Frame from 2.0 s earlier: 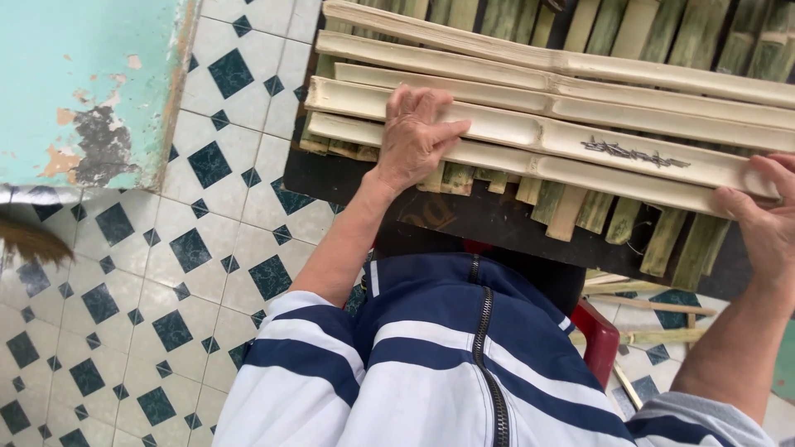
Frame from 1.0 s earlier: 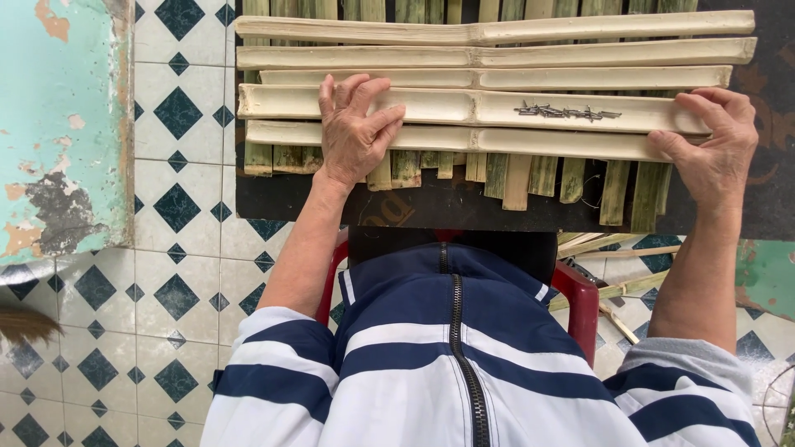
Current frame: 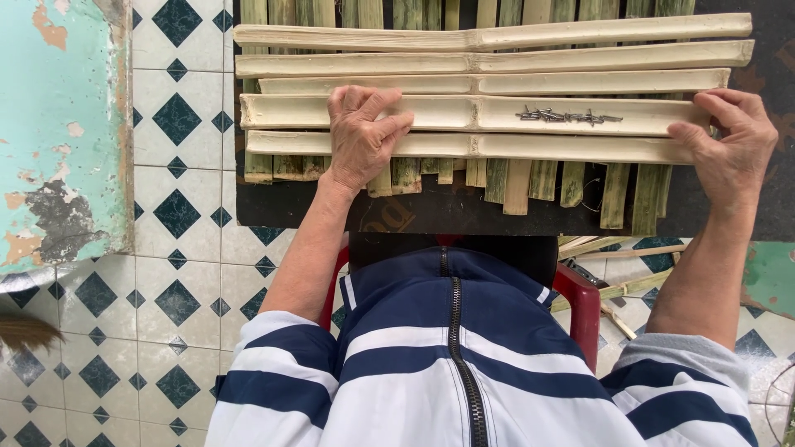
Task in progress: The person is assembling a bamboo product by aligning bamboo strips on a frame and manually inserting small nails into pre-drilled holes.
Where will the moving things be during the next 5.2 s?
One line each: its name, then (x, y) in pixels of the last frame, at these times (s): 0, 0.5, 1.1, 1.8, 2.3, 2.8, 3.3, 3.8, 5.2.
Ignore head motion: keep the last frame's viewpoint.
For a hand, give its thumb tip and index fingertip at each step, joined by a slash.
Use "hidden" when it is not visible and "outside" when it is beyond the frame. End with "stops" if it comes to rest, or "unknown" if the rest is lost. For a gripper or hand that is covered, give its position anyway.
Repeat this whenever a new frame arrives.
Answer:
left hand: (413, 121)/(412, 123) (432, 108)/(429, 77) (447, 94)/(444, 47) stops
right hand: (669, 121)/(697, 94) (716, 63)/(729, 53) (742, 84)/(744, 81) (717, 72)/(716, 82) (749, 38)/(741, 55) (741, 46)/(742, 67) (742, 45)/(740, 65) (749, 46)/(743, 61) (744, 22)/(755, 21)

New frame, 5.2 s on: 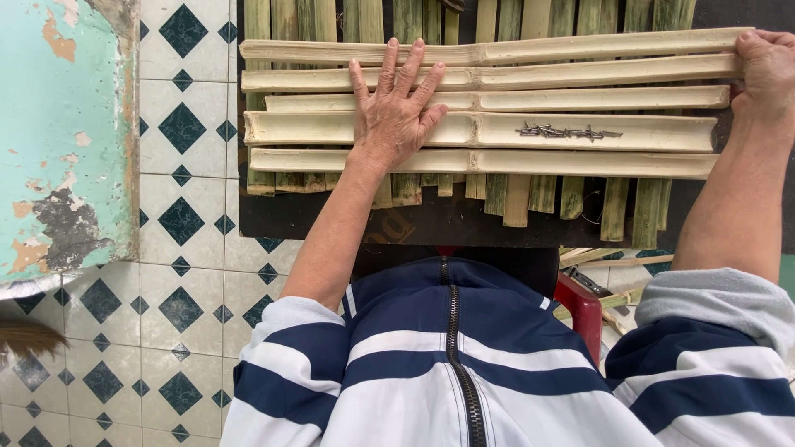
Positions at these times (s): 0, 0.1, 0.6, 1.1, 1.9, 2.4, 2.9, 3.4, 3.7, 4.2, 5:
left hand: (447, 107)/(444, 63) (446, 108)/(441, 64) (445, 107)/(444, 63) (452, 109)/(443, 61) (452, 106)/(446, 58) (453, 105)/(451, 61) (499, 122)/(500, 131) (502, 116)/(503, 128) (499, 115)/(504, 131) (515, 147)/(509, 143) (503, 141)/(504, 139)
right hand: (743, 35)/(753, 34) (750, 30)/(765, 32) (492, 175)/(523, 159) (519, 155)/(534, 152) (624, 127)/(628, 134) (631, 126)/(633, 133) (634, 122)/(645, 134) (575, 157)/(583, 165) (582, 154)/(590, 161) (543, 144)/(545, 133) (625, 134)/(629, 134)

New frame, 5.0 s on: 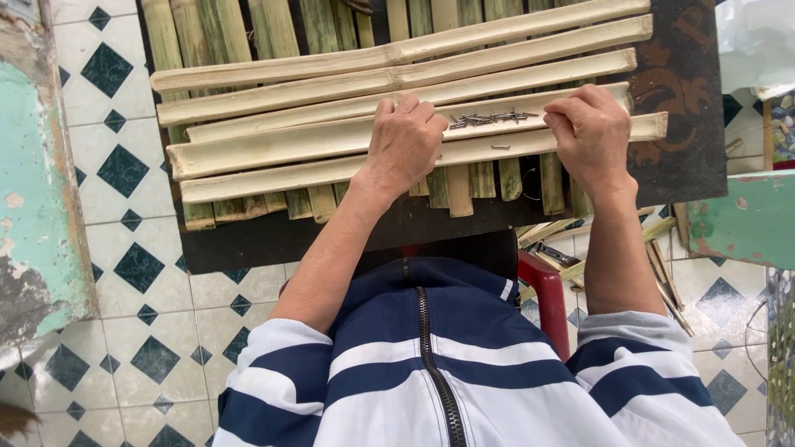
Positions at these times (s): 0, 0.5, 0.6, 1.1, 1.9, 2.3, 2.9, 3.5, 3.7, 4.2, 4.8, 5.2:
small bent nail: hidden hidden hidden hidden hidden (476, 157) (471, 165) (458, 156) stops
left hand: (435, 136)/(434, 134) (440, 112)/(449, 121) (444, 107)/(450, 117) (424, 106)/(440, 121) (443, 123)/(437, 126) (469, 153)/(463, 163) (472, 170)/(471, 171) (420, 160)/(419, 158) (420, 158)/(419, 157) (447, 135)/(449, 136) (443, 119)/(442, 122) (440, 118)/(435, 118)
right hand: (545, 111)/(548, 111) (528, 109)/(530, 110) (518, 115)/(523, 110) (525, 105)/(523, 108) (535, 130)/(537, 136) (493, 148)/(486, 143) (473, 158)/(474, 160) (454, 147)/(458, 148) (498, 124)/(498, 124) (540, 106)/(538, 107) (532, 104)/(540, 108) (532, 109)/(546, 113)

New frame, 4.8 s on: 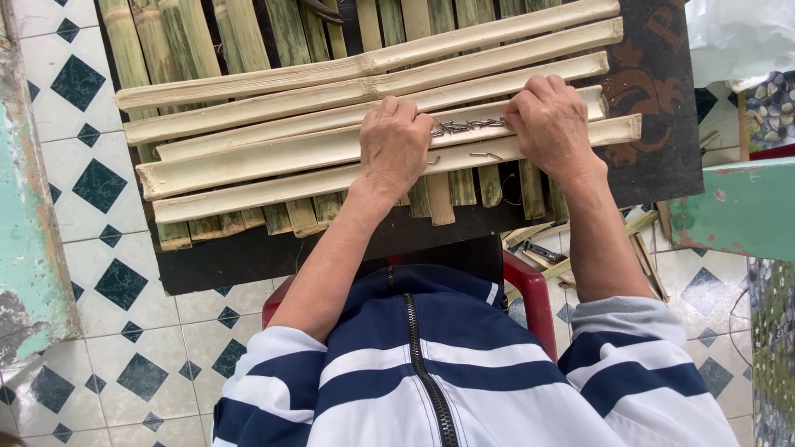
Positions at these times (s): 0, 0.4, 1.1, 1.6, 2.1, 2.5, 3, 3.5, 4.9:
left hand: (420, 127)/(420, 131) (418, 126)/(412, 127) (368, 112)/(370, 118) (442, 124)/(440, 136) (494, 98)/(498, 115) (509, 108)/(506, 124) (426, 103)/(424, 121) (319, 144)/(318, 153) (449, 118)/(454, 126)
right hand: (509, 110)/(517, 113) (510, 114)/(524, 118) (521, 111)/(532, 128) (514, 116)/(530, 116) (529, 110)/(538, 112) (531, 107)/(543, 112) (493, 118)/(494, 121) (409, 129)/(409, 133) (489, 121)/(496, 120)

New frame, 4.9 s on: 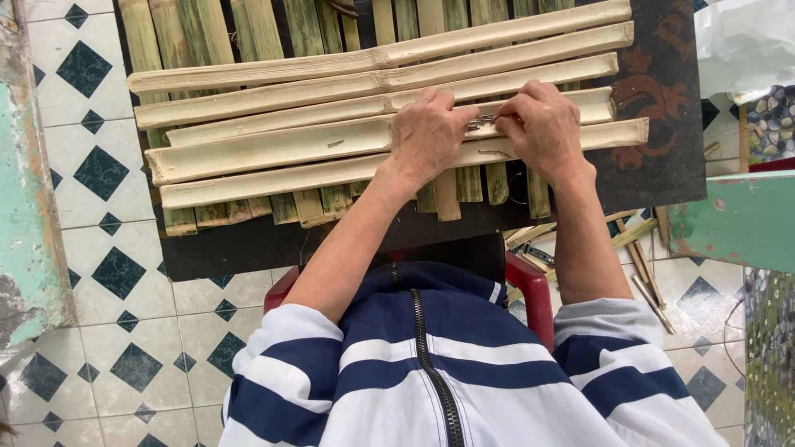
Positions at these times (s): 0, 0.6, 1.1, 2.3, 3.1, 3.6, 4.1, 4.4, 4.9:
small thin nail: hidden hidden hidden hidden hidden (489, 111) (485, 118) (499, 117) (506, 118)
left hand: (459, 113)/(464, 121) (462, 117)/(465, 117) (467, 110)/(474, 121) (429, 112)/(432, 124) (427, 115)/(431, 117) (489, 125)/(500, 120) (340, 133)/(338, 139) (327, 140)/(323, 145) (364, 134)/(364, 138)
right hand: (498, 118)/(505, 118) (510, 110)/(514, 115) (513, 107)/(515, 108) (494, 117)/(505, 118) (497, 110)/(510, 115) (490, 113)/(493, 116) (492, 117)/(489, 117) (507, 107)/(507, 106) (481, 112)/(488, 116)

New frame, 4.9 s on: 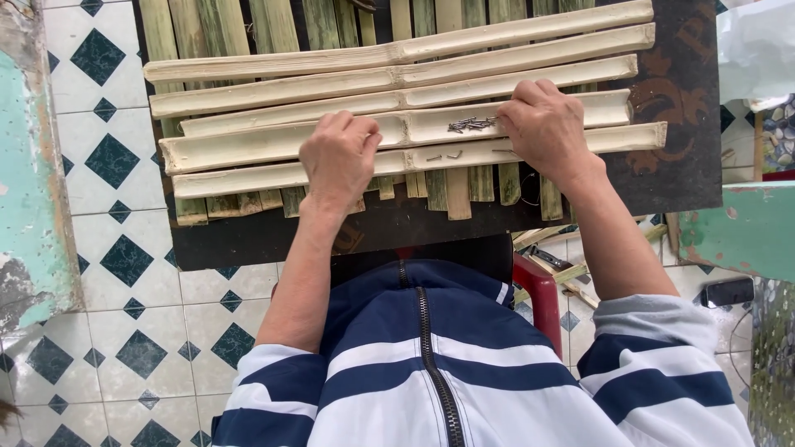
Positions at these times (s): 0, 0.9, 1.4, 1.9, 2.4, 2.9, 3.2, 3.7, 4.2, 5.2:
left hand: (378, 130)/(378, 134) (430, 156)/(434, 160) (432, 155)/(435, 158) (456, 184)/(454, 187) (466, 187)/(463, 190) (461, 183)/(458, 190) (458, 185)/(456, 190) (418, 159)/(414, 161) (436, 165)/(436, 163) (431, 160)/(431, 162)
right hand: (496, 112)/(504, 117) (476, 151)/(481, 157) (521, 157)/(524, 160) (477, 175)/(476, 179) (480, 185)/(490, 186) (477, 183)/(483, 186) (483, 180)/(486, 181) (521, 144)/(525, 146) (520, 142)/(524, 147) (543, 111)/(545, 116)

